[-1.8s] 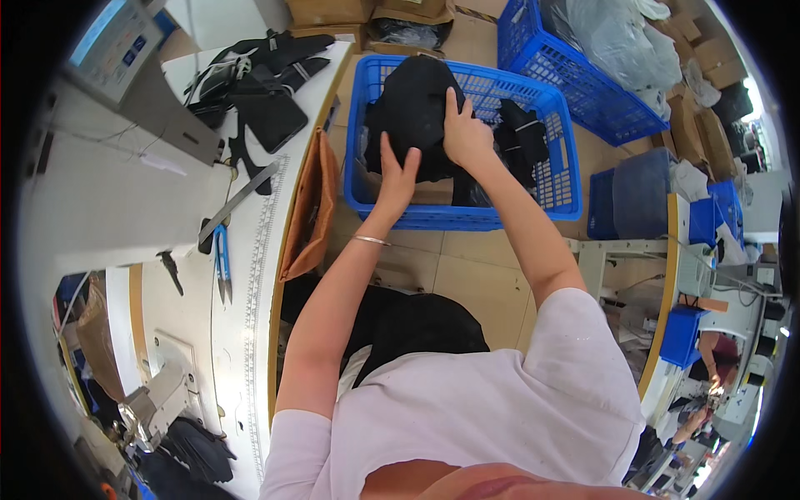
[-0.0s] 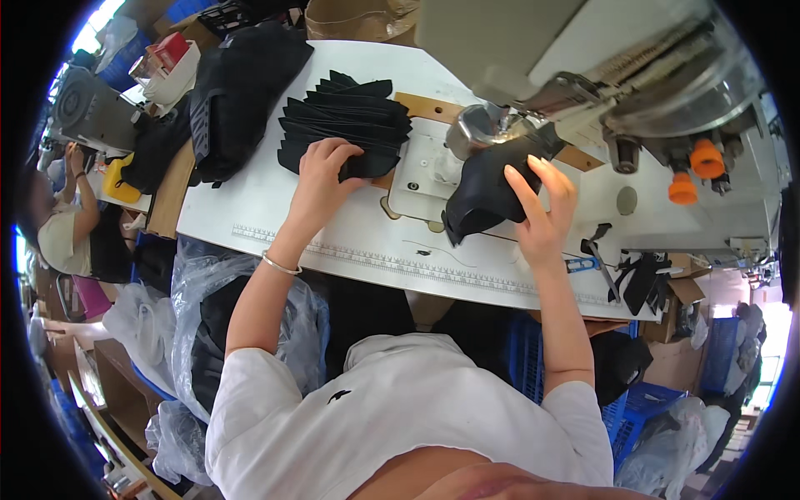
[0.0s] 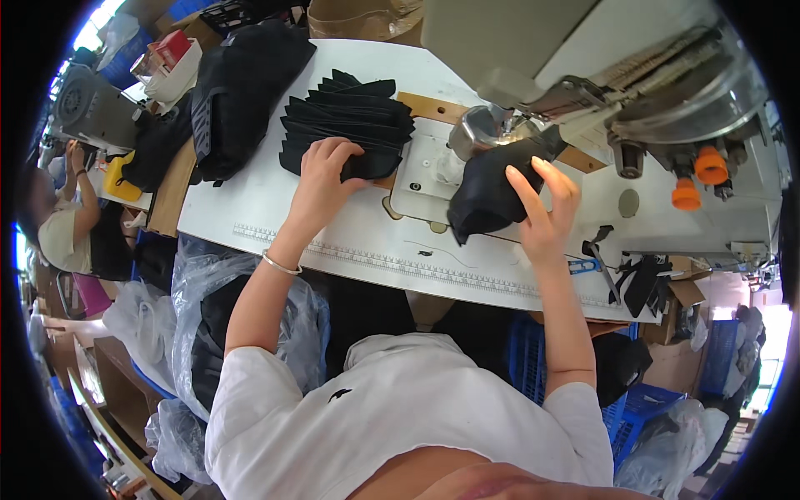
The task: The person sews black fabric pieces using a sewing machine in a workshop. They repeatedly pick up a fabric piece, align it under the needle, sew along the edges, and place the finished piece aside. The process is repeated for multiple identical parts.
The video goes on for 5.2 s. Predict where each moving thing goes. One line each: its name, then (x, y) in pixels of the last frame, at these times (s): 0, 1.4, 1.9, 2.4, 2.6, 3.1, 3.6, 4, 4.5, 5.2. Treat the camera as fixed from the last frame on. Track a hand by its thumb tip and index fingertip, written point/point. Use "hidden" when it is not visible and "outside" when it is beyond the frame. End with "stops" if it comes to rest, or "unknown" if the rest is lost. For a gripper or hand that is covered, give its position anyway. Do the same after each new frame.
black mesh shoe upper: (494, 182) (483, 166) (503, 164) (505, 161) (506, 160) (506, 154) (505, 154) (507, 153) (505, 153) (512, 152)
black winged fabric heel piece: (360, 161) (409, 143) (453, 139) (467, 131) (471, 130) (473, 127) (472, 126) (472, 126) (467, 124) (470, 132)
left hand: (359, 181)/(355, 151) (430, 159)/(438, 127) (454, 177)/(483, 152) (455, 174)/(486, 150) (456, 173)/(487, 149) (463, 170)/(489, 149) (466, 164)/(491, 143) (465, 164)/(490, 143) (470, 157)/(489, 139) (473, 147)/(481, 135)
right hand: (517, 193)/(507, 173) (507, 175)/(507, 147) (511, 184)/(508, 160) (511, 186)/(507, 161) (511, 187)/(507, 162) (514, 186)/(509, 159) (513, 184)/(508, 157) (510, 182)/(508, 155) (513, 180)/(510, 152) (503, 186)/(498, 168)

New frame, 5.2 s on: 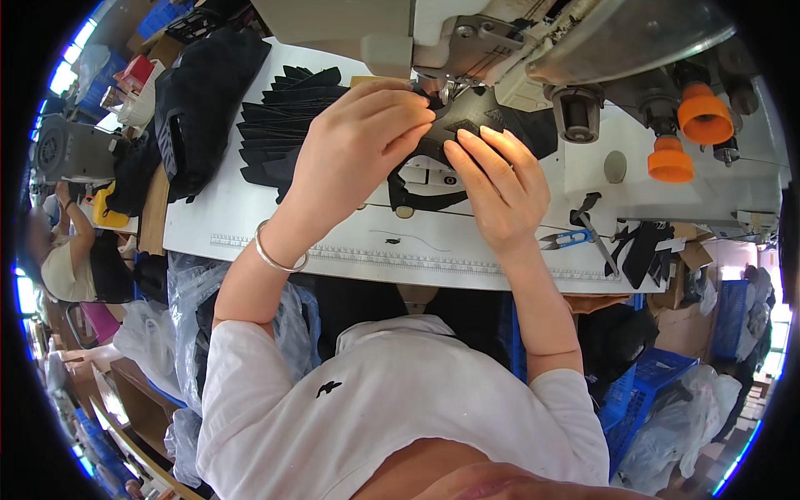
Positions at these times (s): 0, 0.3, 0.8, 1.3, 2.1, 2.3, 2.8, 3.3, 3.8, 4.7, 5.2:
black winged fabric heel piece: (412, 110) (415, 105) (422, 103) (414, 112) (424, 175) (418, 175) (413, 194) (419, 194) (418, 191) (419, 176) (415, 163)
left hand: (419, 126)/(425, 111) (416, 130)/(425, 116) (422, 122)/(422, 113) (426, 125)/(432, 116) (411, 150)/(438, 124) (395, 158)/(432, 128) (416, 167)/(436, 157) (422, 172)/(438, 159) (421, 171)/(434, 153) (425, 148)/(444, 129) (397, 142)/(439, 122)
right hand: (462, 163)/(452, 145) (463, 166)/(454, 146) (464, 163)/(456, 141) (477, 157)/(469, 132) (507, 125)/(490, 104) (469, 193)/(482, 142) (459, 203)/(470, 150) (463, 204)/(474, 150) (461, 203)/(477, 152) (473, 174)/(488, 123) (468, 165)/(481, 112)

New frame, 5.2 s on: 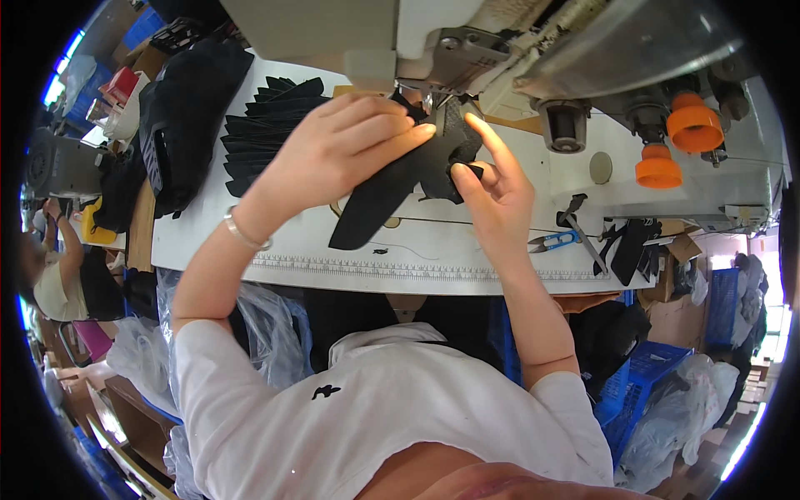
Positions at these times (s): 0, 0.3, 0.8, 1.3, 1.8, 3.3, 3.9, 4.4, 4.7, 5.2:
black mesh shoe upper: (458, 132) (460, 137) (452, 128) (460, 123) (458, 122) (460, 122) (466, 115) (469, 121) (463, 126) (459, 132)
black winged fabric heel piece: (400, 172) (414, 134) (404, 132) (411, 129) (407, 120) (391, 123) (384, 138) (372, 123) (367, 109) (383, 101)
left hand: (381, 153)/(423, 131) (404, 185)/(432, 150) (419, 171)/(435, 149) (426, 169)/(436, 150) (431, 156)/(443, 134) (446, 165)/(443, 132) (433, 146)/(436, 139) (426, 154)/(434, 135) (418, 149)/(430, 131) (410, 153)/(429, 127)
right hand: (453, 172)/(465, 119) (450, 172)/(479, 119) (449, 178)/(454, 145) (456, 173)/(462, 140) (462, 153)/(475, 116) (471, 167)/(480, 133) (481, 95)/(482, 85) (500, 109)/(494, 102) (487, 127)/(486, 114) (504, 130)/(476, 105)

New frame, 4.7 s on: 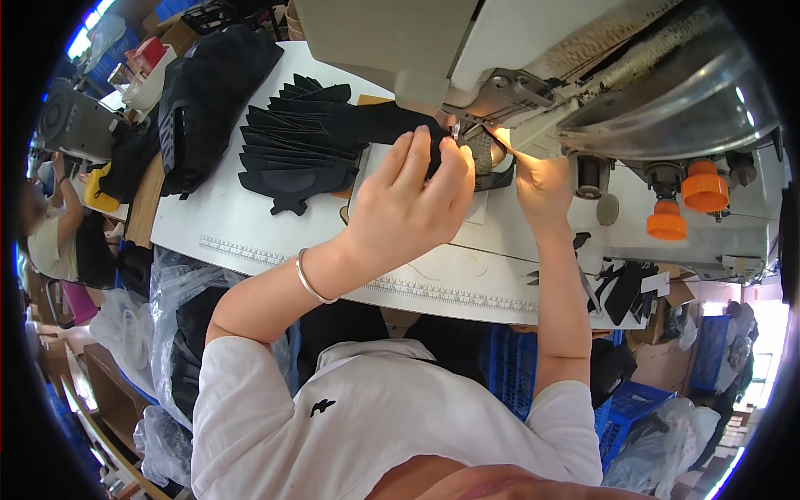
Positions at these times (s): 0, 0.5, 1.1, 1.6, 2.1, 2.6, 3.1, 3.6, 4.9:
black mesh shoe upper: (482, 155) (479, 160) (481, 167) (476, 163) (464, 166) (464, 156) (474, 140) (474, 141) (461, 193)
black winged fabric heel piece: (394, 125) (412, 120) (424, 124) (421, 130) (417, 121) (431, 128) (433, 126) (433, 127) (398, 120)
left hand: (438, 171)/(452, 156) (430, 175)/(452, 152) (435, 179)/(456, 153) (433, 175)/(453, 156) (418, 164)/(449, 150) (407, 154)/(450, 144) (404, 142)/(434, 134) (402, 137)/(431, 132) (419, 168)/(429, 154)
right hand: (504, 158)/(505, 145) (520, 163)/(497, 136) (519, 174)/(494, 140) (512, 190)/(495, 151) (501, 211)/(488, 163) (494, 217)/(483, 163) (482, 205)/(480, 158) (483, 203)/(479, 156) (495, 139)/(486, 130)

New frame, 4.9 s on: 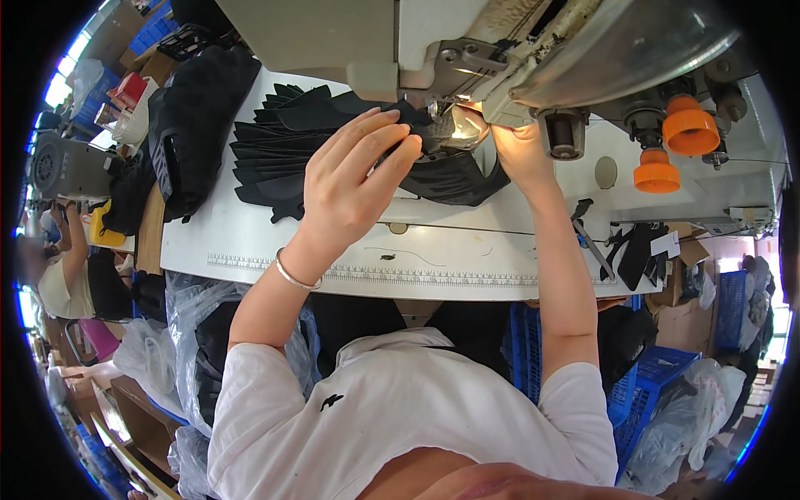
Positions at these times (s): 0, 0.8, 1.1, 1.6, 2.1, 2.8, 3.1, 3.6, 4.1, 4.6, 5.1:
black mesh shoe upper: (452, 175) (455, 175) (453, 174) (419, 165) (460, 149) (459, 153) (454, 155) (460, 155) stops
black winged fabric heel piece: (375, 112) (377, 118) (370, 118) (383, 120) (424, 180) (428, 182) (409, 158) (429, 187) (424, 176) (426, 181) (414, 170)
left hand: (404, 156)/(410, 141) (403, 155)/(413, 146) (404, 153)/(409, 146) (351, 125)/(376, 90) (415, 172)/(432, 143) (418, 170)/(434, 145) (422, 162)/(430, 127) (421, 177)/(440, 153) (426, 178)/(442, 158) (421, 171)/(438, 150) (417, 170)/(433, 151)
right hand: (480, 116)/(470, 109) (479, 124)/(477, 125) (475, 115)/(476, 114) (432, 185)/(435, 157) (463, 166)/(459, 130) (467, 167)/(461, 131) (461, 163)/(462, 125) (462, 172)/(462, 130) (464, 184)/(462, 132) (461, 193)/(464, 128) (449, 190)/(462, 129)

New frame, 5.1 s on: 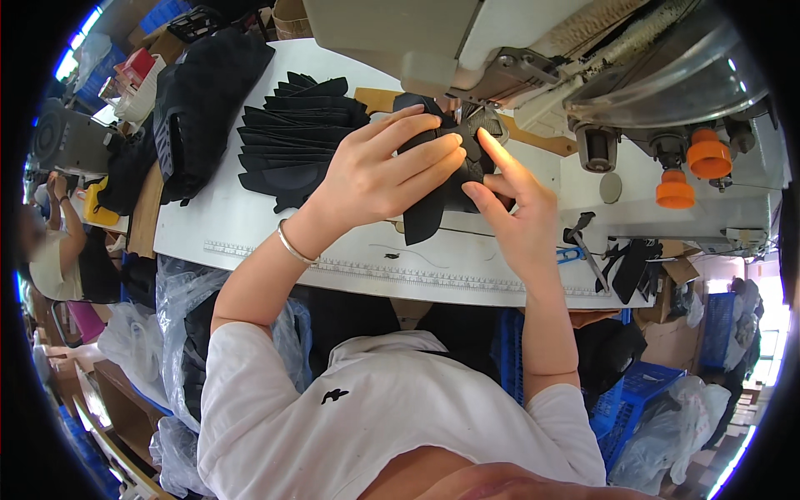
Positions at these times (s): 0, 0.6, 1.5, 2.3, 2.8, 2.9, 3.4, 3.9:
black mesh shoe upper: (478, 160) (473, 159) (477, 147) (474, 138) (475, 144) (474, 146) (478, 149) (472, 152)
black winged fabric heel piece: (431, 169) (424, 157) (422, 116) stops
right hand: (462, 192)/(479, 133) (459, 188)/(479, 133) (450, 184)/(478, 132) (441, 177)/(481, 128) (437, 177)/(483, 127) (437, 175)/(482, 126) (477, 179)/(485, 128) (486, 177)/(480, 130)

